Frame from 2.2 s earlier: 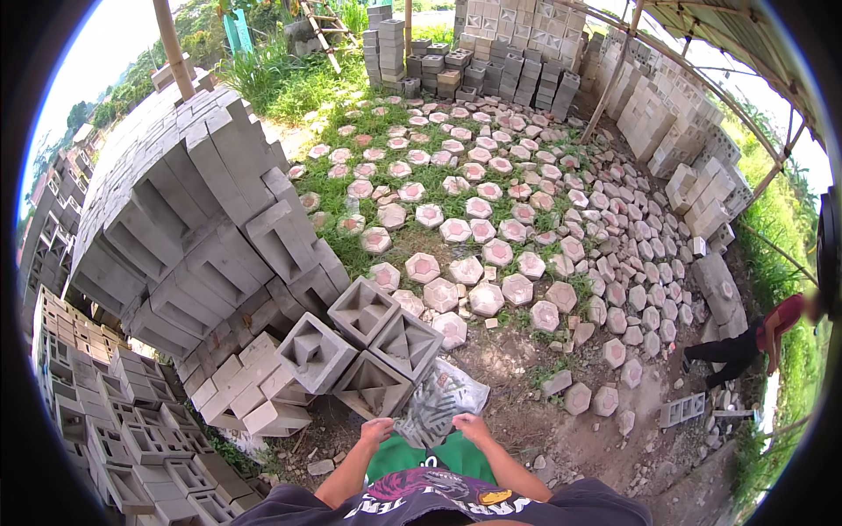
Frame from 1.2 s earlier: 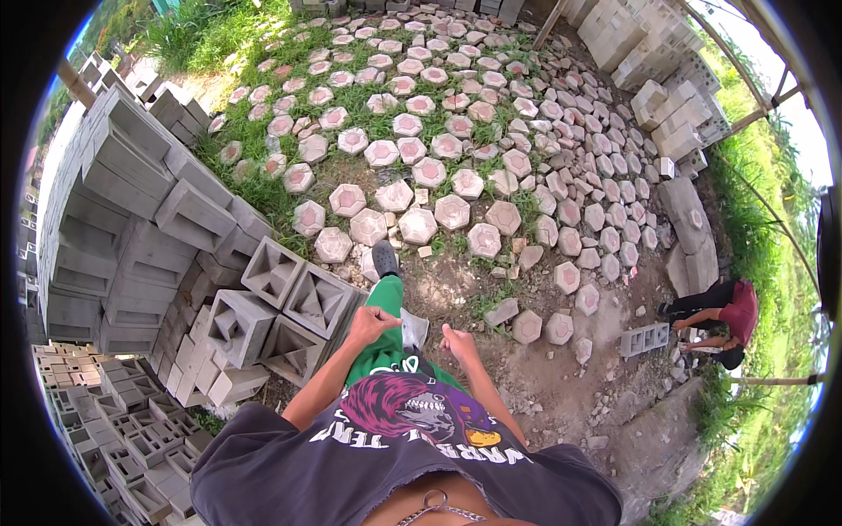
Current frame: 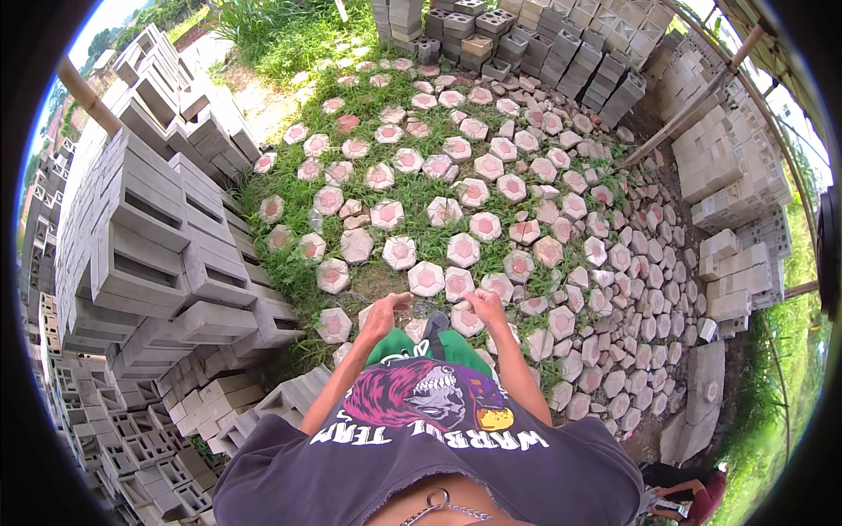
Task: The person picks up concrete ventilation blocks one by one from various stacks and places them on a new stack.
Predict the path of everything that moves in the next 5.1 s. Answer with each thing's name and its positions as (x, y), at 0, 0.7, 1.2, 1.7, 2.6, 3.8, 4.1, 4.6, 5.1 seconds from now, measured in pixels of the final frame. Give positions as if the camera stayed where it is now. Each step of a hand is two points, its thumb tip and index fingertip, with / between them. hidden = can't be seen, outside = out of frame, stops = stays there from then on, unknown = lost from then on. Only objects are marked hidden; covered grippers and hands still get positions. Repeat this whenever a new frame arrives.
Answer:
gray concrete block with five round holes: (457, 25) (457, 25) (457, 25) (457, 25) (457, 25) (453, 28) (455, 31) (455, 26) (445, 8)
left hand: (393, 295)/(408, 296) (427, 143)/(421, 155) (421, 108)/(412, 111) (420, 44)/(417, 55) (430, 14)/(431, 16) (443, 26)/(435, 28) (444, 28)/(437, 31) (440, 23)/(437, 26) (436, 8)/(430, 13)
right hand: (465, 294)/(470, 306) (463, 180)/(462, 184) (452, 129)/(450, 133) (460, 55)/(457, 66) (466, 35)/(465, 38) (465, 25)/(473, 32) (463, 31)/(469, 34) (464, 27)/(468, 30) (453, 2)/(452, 10)

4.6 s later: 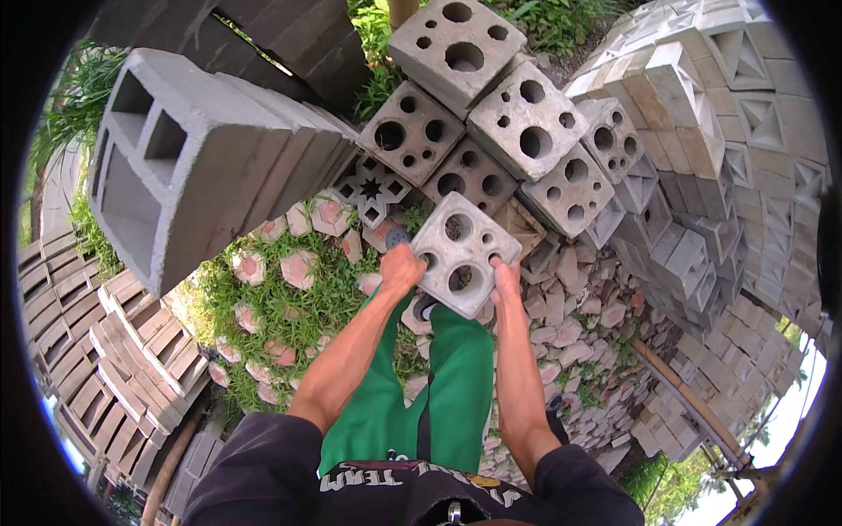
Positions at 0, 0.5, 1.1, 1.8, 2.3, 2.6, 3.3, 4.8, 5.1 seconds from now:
gray concrete block with five round holes: (463, 254) (419, 414) outside outside outside outside outside outside outside
left hand: (417, 263)/(408, 259) (390, 426)/(376, 422) outside/(348, 508) outside/(300, 517) outside/(318, 519) outside/(316, 521) outside outside outside
right hand: (490, 258)/(503, 243) (457, 370)/(449, 351) outside/(309, 512) outside/(263, 517) outside/(279, 522) outside/(278, 521) outside outside outside

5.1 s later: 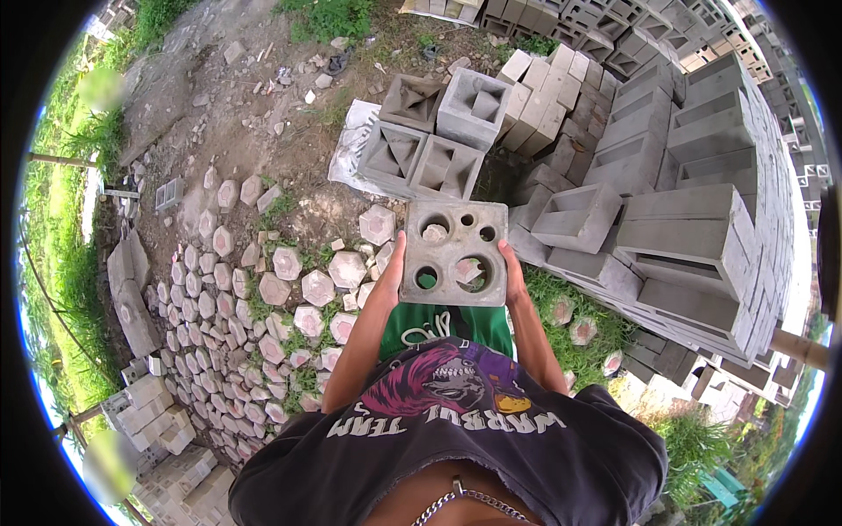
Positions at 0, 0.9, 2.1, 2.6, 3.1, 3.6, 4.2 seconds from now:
gray concrete block with five round holes: (454, 252) (449, 202) (448, 158) (449, 157) (441, 174) (445, 165) (445, 164)
left hand: (404, 237)/(426, 246) (413, 227)/(412, 219) (414, 191)/(410, 179) (415, 186)/(413, 172) (389, 198)/(400, 208) (410, 175)/(428, 176) (418, 175)/(436, 177)
right hand: (503, 243)/(484, 245) (483, 218)/(476, 223) (464, 175)/(474, 180) (465, 176)/(475, 181) (479, 205)/(461, 202) (471, 199)/(459, 194) (472, 195)/(455, 200)

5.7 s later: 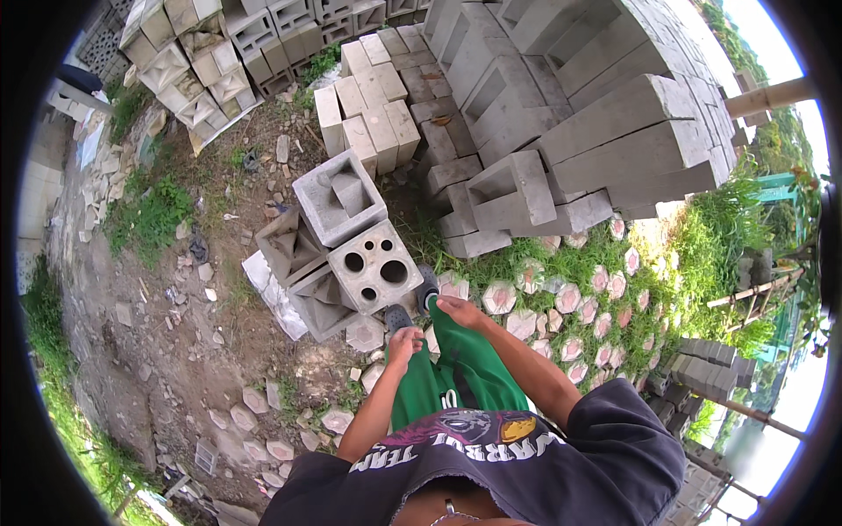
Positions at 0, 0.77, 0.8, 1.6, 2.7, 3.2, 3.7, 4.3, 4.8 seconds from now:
left hand: (414, 330)/(418, 330) (430, 324)/(416, 319) (437, 327)/(423, 322) (623, 377)/(611, 389) (683, 406)/(682, 404) (688, 409)/(691, 404) (688, 430)/(690, 425) (677, 457)/(678, 453) (671, 466)/(665, 467)
right hand: (439, 302)/(437, 299) (514, 376)/(519, 369) (517, 379)/(521, 372) (604, 413)/(599, 405) (651, 438)/(645, 436) (658, 450)/(654, 451) (661, 464)/(657, 459) (646, 483)/(644, 478) (637, 506)/(635, 502)

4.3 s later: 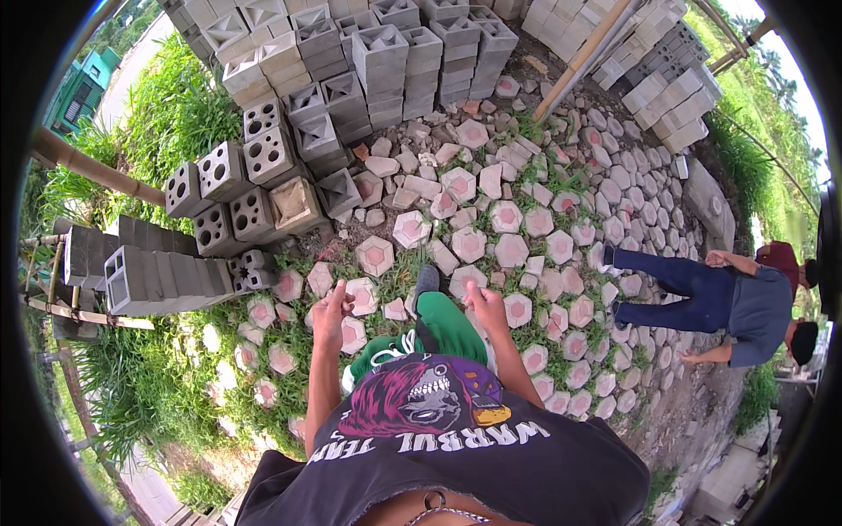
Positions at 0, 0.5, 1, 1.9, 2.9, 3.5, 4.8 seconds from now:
gray concrete block with angular recesses: (380, 51) hidden hidden (380, 64) (387, 151) (371, 292) (428, 496)
left hand: (340, 284)/(342, 306) (346, 222)/(356, 219) (321, 141)/(332, 150) (365, 58)/(352, 74) (406, 153)/(413, 163) (424, 322)/(405, 300) (479, 503)/(459, 488)
right hand: (470, 285)/(467, 303) (484, 167)/(481, 183) (458, 151)/(461, 155) (390, 56)/(401, 54) (383, 121)/(374, 123) (343, 273)/(339, 280) (390, 523)/(407, 509)

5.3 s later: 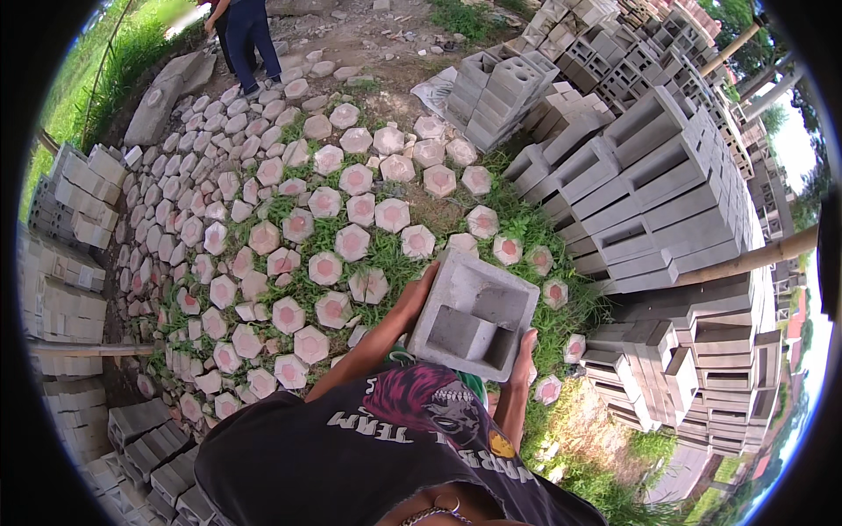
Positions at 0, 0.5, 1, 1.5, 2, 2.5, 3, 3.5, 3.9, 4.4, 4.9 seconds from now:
gray concrete block with angular recesses: (474, 316) (495, 203) (488, 147) (458, 81) (439, 67) (444, 38) (452, 28) (457, 22) (448, 10) (435, 4) outside
left hand: (433, 264)/(442, 285) (441, 169)/(455, 186) (442, 118)/(451, 141) (421, 58)/(432, 79) (406, 49)/(415, 70) (414, 23)/(424, 40) (425, 10)/(433, 27) (432, 6)/(437, 24) outside/(431, 13) outside/(419, 9) outside
right hand: (536, 331)/(510, 319) (538, 196)/(518, 205) (526, 138)/(509, 151) (493, 75)/(481, 85) (472, 59)/(460, 70) (471, 31)/(463, 43) (478, 25)/(470, 36) (482, 22)/(473, 28) (471, 6)/(464, 13) outside/(451, 6) outside/(460, 2)

